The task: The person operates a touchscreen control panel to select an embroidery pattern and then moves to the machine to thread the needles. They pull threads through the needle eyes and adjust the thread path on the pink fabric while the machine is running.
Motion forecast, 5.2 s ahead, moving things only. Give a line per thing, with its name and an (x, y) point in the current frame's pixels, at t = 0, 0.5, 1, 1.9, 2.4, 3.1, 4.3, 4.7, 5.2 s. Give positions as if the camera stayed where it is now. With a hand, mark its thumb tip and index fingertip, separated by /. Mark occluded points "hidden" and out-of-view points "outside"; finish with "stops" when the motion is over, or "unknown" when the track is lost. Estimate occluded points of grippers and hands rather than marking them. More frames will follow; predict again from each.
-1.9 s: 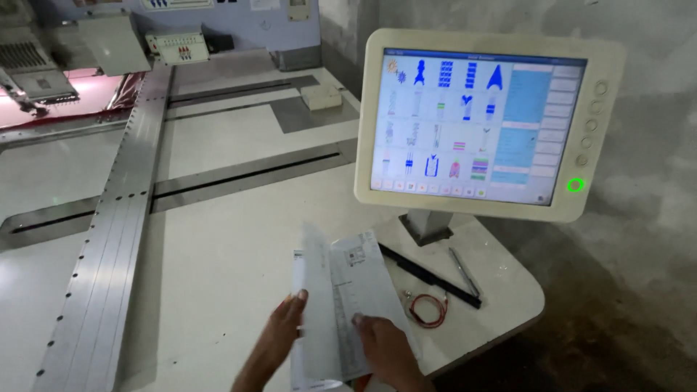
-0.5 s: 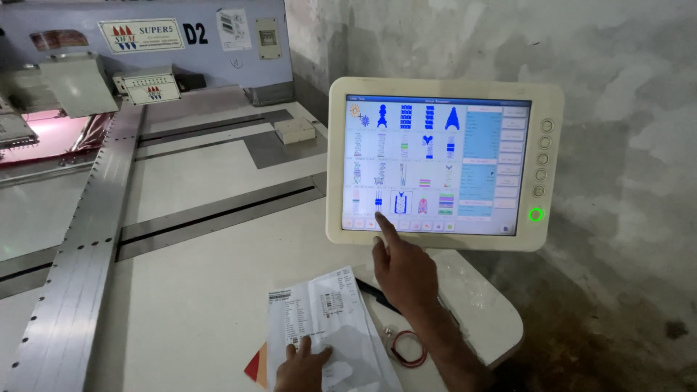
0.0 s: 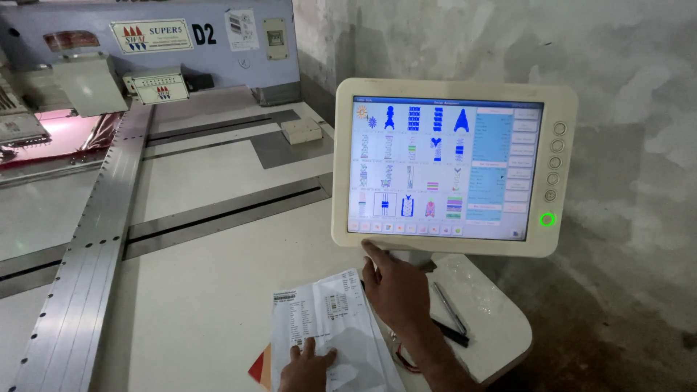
left hand: (329, 382)/(336, 353) (327, 382)/(336, 350) (329, 378)/(336, 351) (327, 373)/(336, 352) (322, 379)/(336, 347) (347, 386)/(334, 362) (285, 380)/(262, 322) (354, 363)/(330, 315) (325, 375)/(298, 327)
right hand: (367, 263)/(366, 241) (365, 261)/(365, 240) (372, 261)/(377, 232) (372, 267)/(376, 235) (448, 260)/(455, 233) (506, 273)/(510, 248) (426, 302)/(431, 276) (509, 273)/(531, 237) (498, 281)/(508, 251)

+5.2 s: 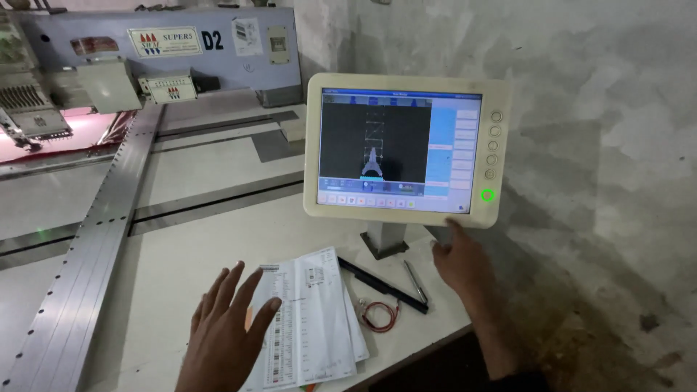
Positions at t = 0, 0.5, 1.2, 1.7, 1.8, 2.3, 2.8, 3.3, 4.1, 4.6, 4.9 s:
left hand: (276, 300)/(260, 269) (275, 286)/(258, 252) (46, 329)/(23, 294) outside outside outside unknown
right hand: (436, 243)/(450, 221) (337, 280)/(338, 247) (135, 289)/(143, 247) (16, 315)/(36, 268) outside/(8, 277) outside outside unknown

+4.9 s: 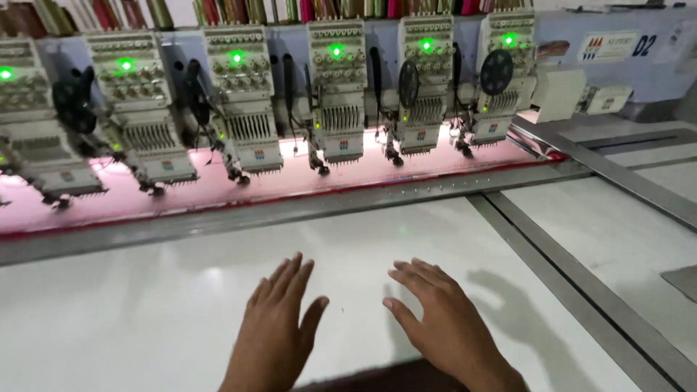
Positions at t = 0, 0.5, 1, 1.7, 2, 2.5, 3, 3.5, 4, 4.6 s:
left hand: (323, 301)/(310, 263) (317, 190)/(309, 175) (332, 183)/(324, 178) (337, 172)/(335, 180) (338, 174)/(341, 179) (348, 177)/(355, 176) (339, 176)/(348, 177) (337, 176)/(346, 176) (339, 173)/(343, 173) (345, 177)/(353, 178)
right hand: (387, 302)/(389, 274) (350, 188)/(351, 179) (344, 178)/(347, 175) (344, 170)/(342, 172) (345, 174)/(345, 174) (354, 174)/(351, 179) (343, 159)/(345, 157) (345, 170)/(352, 172) (349, 179)/(348, 182) (349, 152)/(346, 154)

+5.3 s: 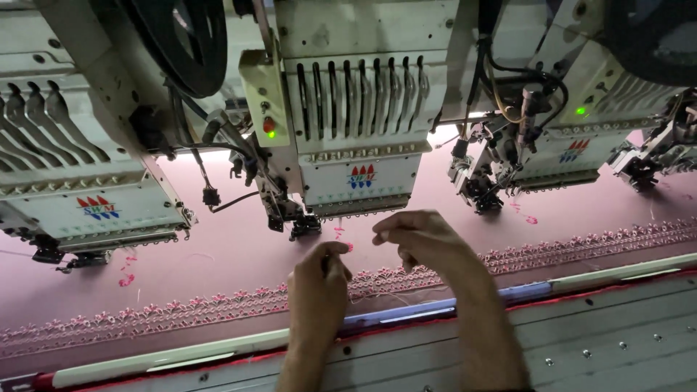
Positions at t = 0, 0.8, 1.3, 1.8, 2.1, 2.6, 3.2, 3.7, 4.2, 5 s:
thin embroidery thread: (381, 261) (375, 248) (371, 249) (354, 269) hidden hidden hidden hidden hidden hidden
left hand: (332, 259)/(350, 249) (353, 260)/(375, 238) (344, 259)/(365, 259) (327, 243)/(346, 242) (359, 279)/(344, 264) (354, 302)/(358, 312) (373, 288)/(360, 312) (345, 294)/(341, 292) (288, 268)/(286, 283) (397, 299)/(400, 286)
right hand: (384, 235)/(375, 233) (374, 231)/(371, 242) (368, 227)/(364, 233) (358, 264)/(353, 272) (392, 273)/(378, 266) (435, 284)/(416, 262) (419, 281)/(399, 271) (402, 288)/(388, 276) (316, 306)/(287, 281) (439, 274)/(423, 280)

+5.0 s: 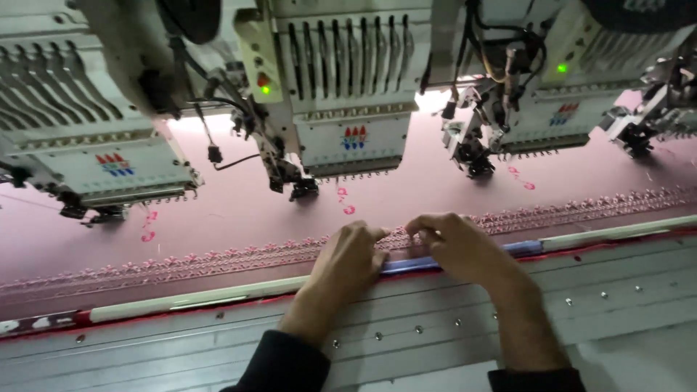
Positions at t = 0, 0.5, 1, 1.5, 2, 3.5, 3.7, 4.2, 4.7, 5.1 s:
left hand: (382, 253)/(386, 243) (402, 233)/(401, 245) (354, 238)/(354, 223) (400, 213)/(388, 217) (402, 219)/(394, 215) (481, 202)/(455, 243) (477, 211)/(475, 211) (489, 167)/(489, 158) (485, 175)/(480, 178) (527, 163)/(529, 167)
right hand: (421, 230)/(407, 237) (429, 243)/(417, 245) (422, 237)/(414, 241) (427, 238)/(420, 240) (442, 234)/(427, 241) (489, 218)/(479, 221) (537, 217)/(526, 217) (619, 206)/(600, 210) (624, 213)/(603, 214) (630, 215)/(604, 212)

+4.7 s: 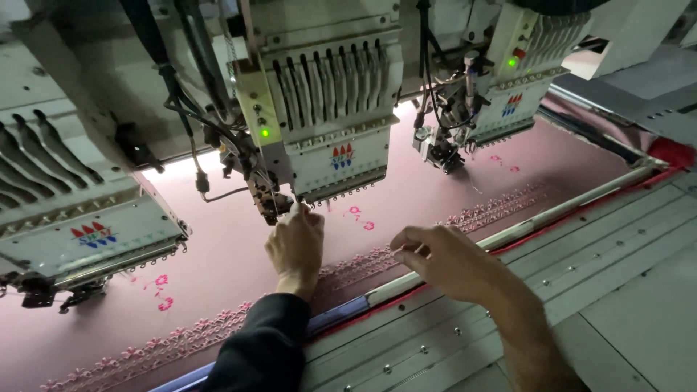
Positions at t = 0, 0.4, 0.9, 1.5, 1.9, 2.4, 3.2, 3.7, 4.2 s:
left hand: (314, 220)/(314, 222) (310, 217)/(312, 220) (314, 217)/(326, 219) (333, 229)/(345, 219) (351, 192)/(369, 179) (332, 250)/(327, 245) (381, 292)/(384, 268) (319, 293)/(310, 304) (410, 233)/(420, 225)
right hand: (399, 255)/(390, 255) (403, 257)/(391, 253) (413, 262)/(402, 252) (409, 259)/(396, 243) (350, 261)/(343, 264) (386, 243)/(377, 246) (398, 250)/(377, 244) (395, 257)/(375, 247) (430, 230)/(420, 225)

